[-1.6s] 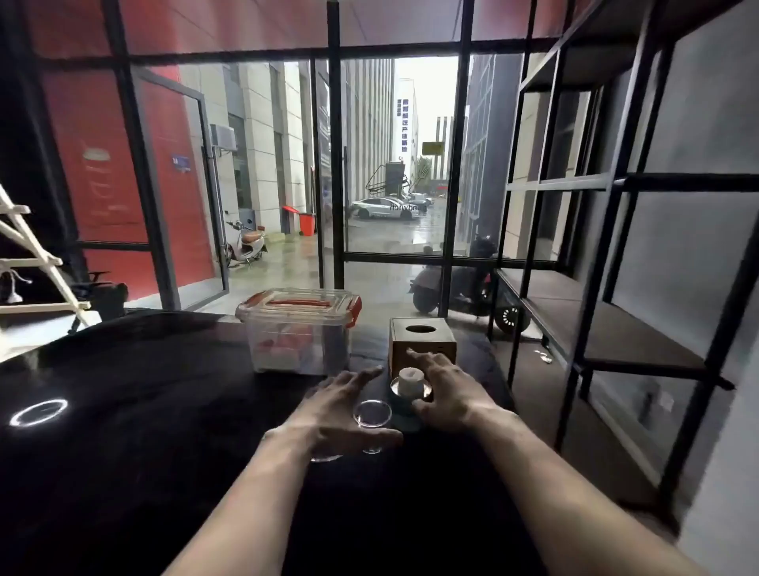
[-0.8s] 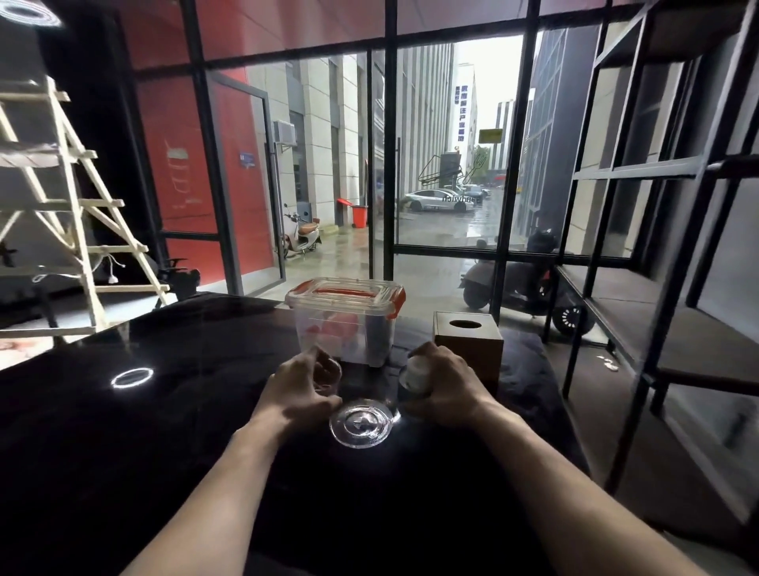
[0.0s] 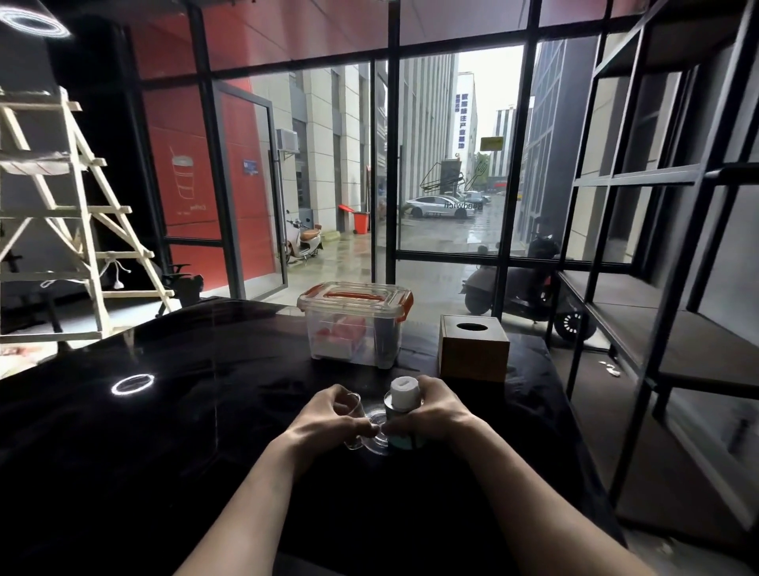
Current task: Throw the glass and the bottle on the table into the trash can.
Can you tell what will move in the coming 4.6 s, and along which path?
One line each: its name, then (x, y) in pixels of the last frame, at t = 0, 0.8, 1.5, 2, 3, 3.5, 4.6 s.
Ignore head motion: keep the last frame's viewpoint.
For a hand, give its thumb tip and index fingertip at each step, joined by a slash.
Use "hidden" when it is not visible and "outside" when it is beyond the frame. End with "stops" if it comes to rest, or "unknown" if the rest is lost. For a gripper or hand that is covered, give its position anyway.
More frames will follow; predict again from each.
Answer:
small clear plastic cup: (350, 417) (472, 363) outside (716, 549) outside outside hidden
bottle with white cap: (403, 411) (557, 394) outside outside outside outside hidden
clear round plastic lid: (376, 430) (515, 397) outside outside outside outside hidden
left hand: (375, 432)/(359, 407) (497, 393)/(483, 361) outside/(756, 457) (733, 572)/(690, 522) outside outside outside/(598, 552)
right hand: (379, 431)/(395, 399) (525, 415)/(538, 379) outside outside outside outside outside

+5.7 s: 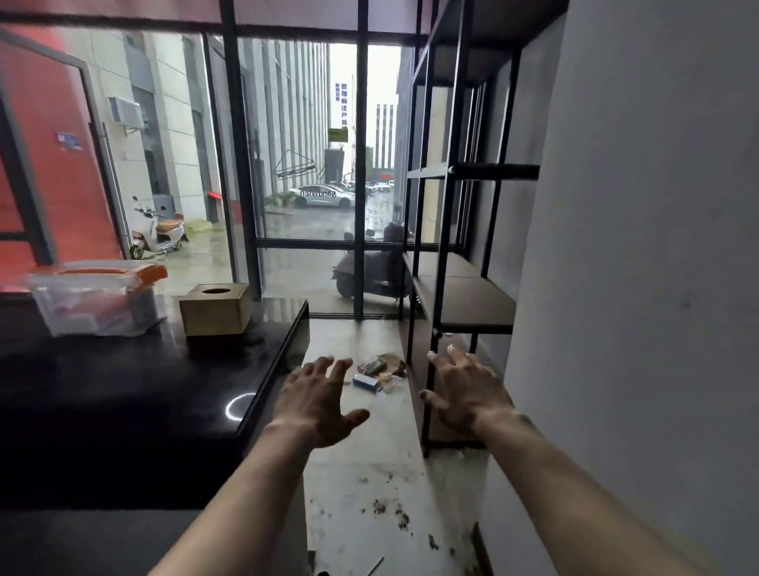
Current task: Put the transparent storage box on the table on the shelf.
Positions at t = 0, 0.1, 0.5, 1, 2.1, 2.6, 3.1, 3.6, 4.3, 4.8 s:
transparent storage box with orange handle: (98, 298) (98, 298) (98, 298) (98, 298) (98, 298) (92, 294) (91, 255) (298, 240) (437, 304) (407, 285)
left hand: (368, 409)/(350, 353) (365, 398)/(345, 339) (306, 384)/(280, 324) (113, 357)/(85, 319) (32, 257)/(25, 276) (38, 269)/(35, 274) (26, 216)/(27, 219) (254, 209)/(252, 211) (405, 280)/(393, 275) (383, 268)/(373, 265)
right hand: (422, 391)/(431, 354) (424, 384)/(433, 343) (394, 373)/(403, 329) (208, 358)/(231, 320) (175, 264)/(192, 260) (119, 268)/(137, 272) (137, 237)/(158, 237) (339, 215)/(360, 218) (475, 284)/(485, 284) (433, 270)/(446, 269)

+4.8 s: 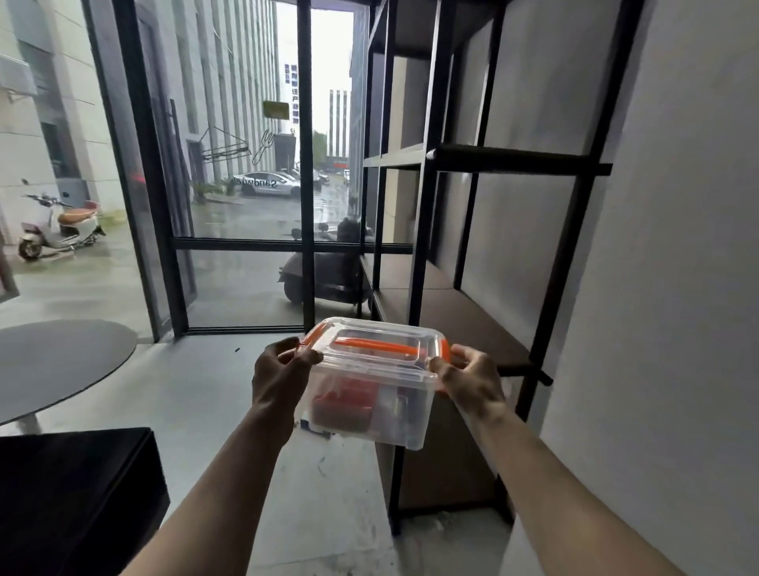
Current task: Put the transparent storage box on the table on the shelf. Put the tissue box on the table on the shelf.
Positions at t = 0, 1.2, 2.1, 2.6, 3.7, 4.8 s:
transparent storage box with orange handle: (371, 380) (333, 274) (408, 285) (417, 303) (421, 313) (421, 313)
left hand: (320, 352)/(300, 338) (312, 260)/(308, 260) (389, 268)/(392, 263) (400, 285)/(405, 278) (394, 278)/(406, 274) (332, 301)/(361, 304)
right hand: (424, 354)/(445, 343) (350, 260)/(360, 261) (416, 276)/(424, 280) (418, 297)/(427, 298) (397, 289)/(414, 288) (314, 314)/(321, 321)

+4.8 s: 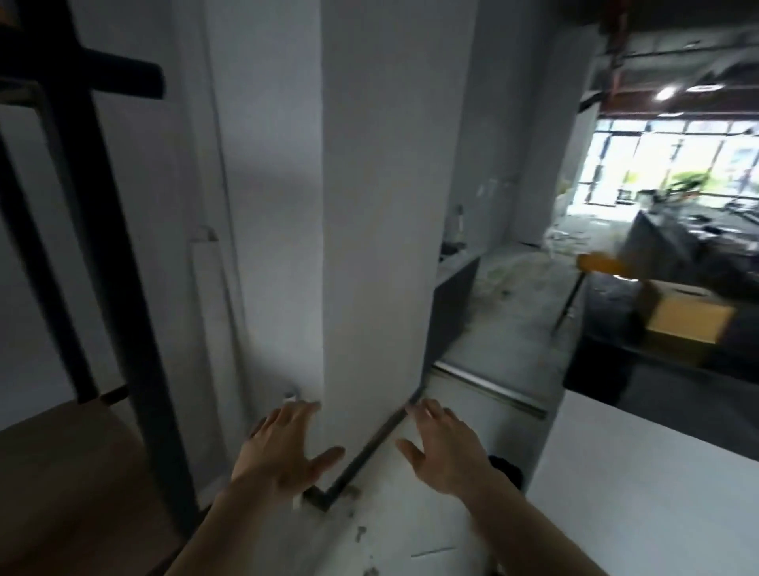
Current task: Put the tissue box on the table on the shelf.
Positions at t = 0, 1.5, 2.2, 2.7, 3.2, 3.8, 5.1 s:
wooden tissue box: (684, 314) (692, 299) (668, 300) (463, 330) outside outside outside
left hand: (344, 446)/(321, 394) (657, 274)/(628, 281) (640, 286)/(624, 289) (435, 324)/(424, 322) outside outside outside
right hand: (400, 435)/(409, 401) (724, 297)/(734, 306) (685, 290)/(675, 296) (476, 310)/(476, 315) (52, 536)/(75, 529) (21, 473)/(41, 471) (57, 531)/(62, 521)

